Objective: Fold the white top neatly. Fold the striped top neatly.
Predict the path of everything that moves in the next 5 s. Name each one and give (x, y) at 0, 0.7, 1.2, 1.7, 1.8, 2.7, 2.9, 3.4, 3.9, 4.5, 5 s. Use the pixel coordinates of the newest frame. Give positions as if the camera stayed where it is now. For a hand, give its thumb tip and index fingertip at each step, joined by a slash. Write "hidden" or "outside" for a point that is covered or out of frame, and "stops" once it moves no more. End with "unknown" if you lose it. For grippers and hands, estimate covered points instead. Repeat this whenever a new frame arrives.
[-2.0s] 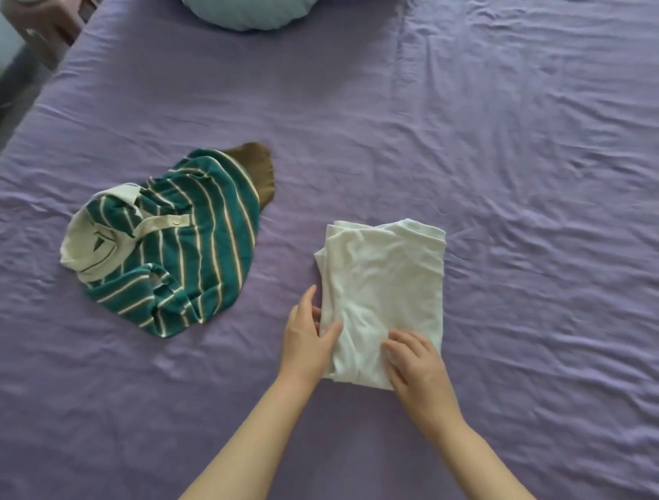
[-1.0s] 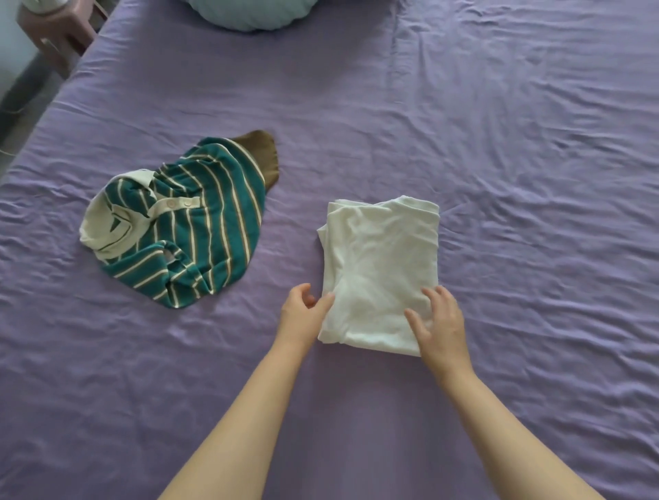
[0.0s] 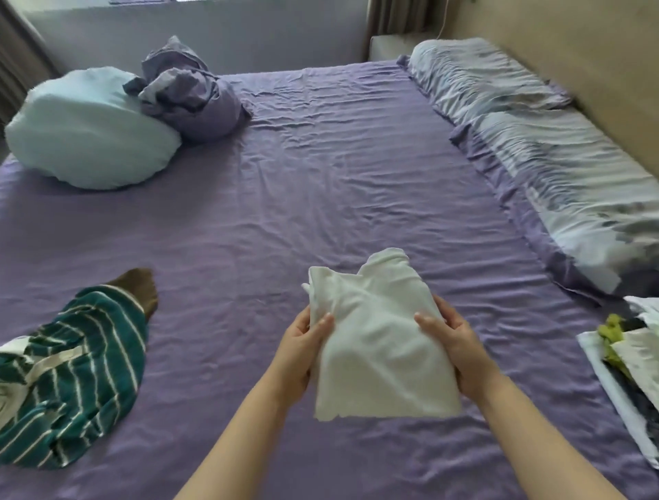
white top: (381, 340) outside outside outside outside stops
green striped polo top: (72, 371) (72, 371) (72, 371) (72, 371) (72, 371) (72, 371) (72, 371) (72, 371) (72, 371) (89, 377) outside
left hand: (334, 316)/(338, 304) outside outside outside/(639, 397) (656, 442)/(615, 428) outside outside outside outside outside outside
right hand: (413, 318)/(411, 293) outside outside outside outside outside outside outside outside outside outside

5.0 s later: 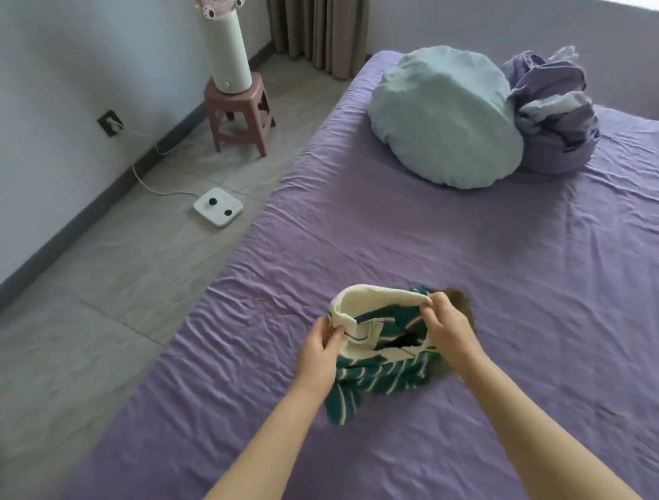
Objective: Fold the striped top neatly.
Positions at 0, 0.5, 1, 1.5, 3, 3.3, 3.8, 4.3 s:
green striped polo top: (386, 356) (468, 417) outside outside outside outside outside outside
left hand: (343, 327)/(347, 323) (586, 446)/(616, 389) unknown
right hand: (421, 303)/(421, 310) outside unknown

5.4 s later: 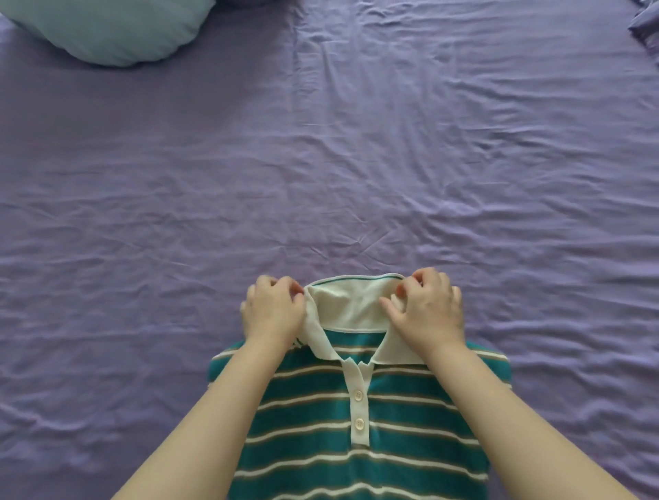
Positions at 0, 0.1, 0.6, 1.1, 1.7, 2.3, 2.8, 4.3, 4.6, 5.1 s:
green striped polo top: (360, 438) (359, 435) (358, 440) (359, 448) (353, 444) (362, 444) (358, 445) (361, 481) (361, 481) (364, 498)
left hand: (294, 289)/(298, 287) (324, 284)/(320, 275) (302, 285)/(306, 291) (318, 327)/(324, 314) (438, 395)/(425, 340) (315, 309)/(279, 292) (301, 342)/(284, 310) outside/(301, 461) outside outside
right hand: (383, 297)/(400, 294) (379, 302)/(400, 297) (428, 290)/(424, 298) (449, 339)/(451, 318) (474, 359)/(482, 333) (328, 348)/(328, 324) (324, 334)/(332, 297) outside outside outside

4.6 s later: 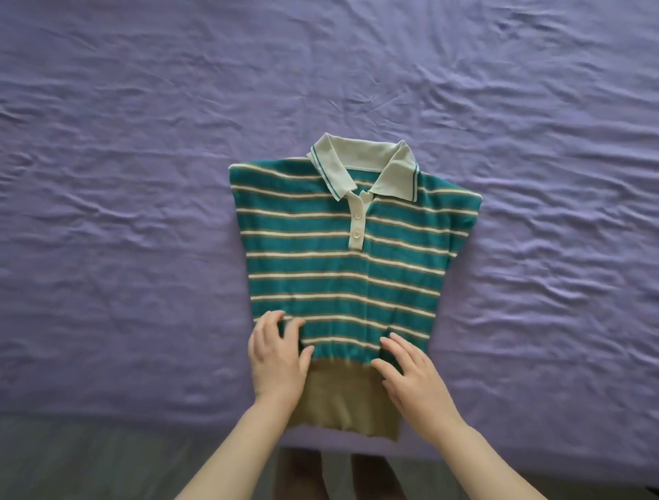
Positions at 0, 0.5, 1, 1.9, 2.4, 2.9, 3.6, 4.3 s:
green striped polo top: (348, 283) (350, 283) (357, 232) (353, 221) (355, 212) (350, 215) (315, 192) (308, 210)
left hand: (307, 354)/(297, 328) (302, 360)/(290, 373) (292, 237)/(285, 233) (306, 159)/(301, 161) (359, 198)/(373, 184) (430, 208)/(419, 185) (285, 124)/(329, 142) (290, 195)/(230, 185)
right hand: (394, 390)/(380, 365) (395, 372)/(396, 340) (423, 247)/(428, 241) (415, 170)/(413, 173) (431, 188)/(444, 169) (451, 205)/(474, 194) (338, 143)/(307, 136) (335, 199)/(365, 192)

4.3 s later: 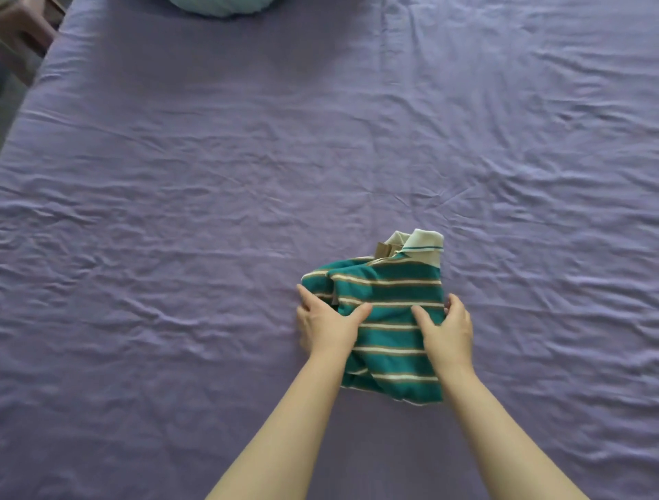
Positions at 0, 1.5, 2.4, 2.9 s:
green striped polo top: (386, 320) hidden outside outside
left hand: (366, 303)/(297, 288) outside outside outside

